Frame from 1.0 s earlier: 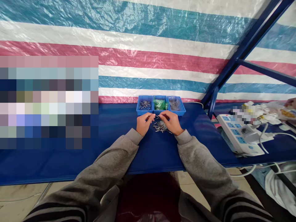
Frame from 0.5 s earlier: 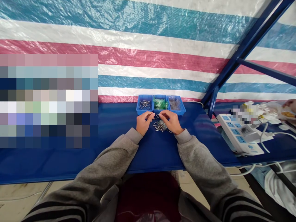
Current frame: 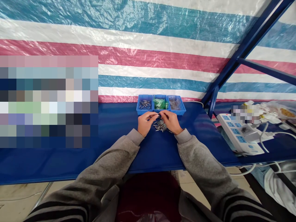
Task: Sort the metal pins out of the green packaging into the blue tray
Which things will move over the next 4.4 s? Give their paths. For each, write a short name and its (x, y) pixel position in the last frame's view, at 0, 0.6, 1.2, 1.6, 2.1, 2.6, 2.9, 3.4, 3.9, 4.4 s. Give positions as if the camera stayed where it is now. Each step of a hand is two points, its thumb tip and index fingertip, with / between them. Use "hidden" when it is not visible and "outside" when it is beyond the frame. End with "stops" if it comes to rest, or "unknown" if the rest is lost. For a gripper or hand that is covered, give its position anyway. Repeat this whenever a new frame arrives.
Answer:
small metal pin: (158, 114) (162, 112) (161, 111) (162, 111) (158, 114) (155, 114) (144, 106) hidden hidden hidden
left hand: (158, 115)/(158, 115) (158, 117)/(162, 115) (158, 116)/(160, 111) (158, 117)/(162, 113) (157, 116)/(158, 117) (155, 115)/(156, 113) (146, 109)/(145, 106) (153, 119)/(153, 119) (154, 118)/(155, 115) (153, 118)/(153, 116)

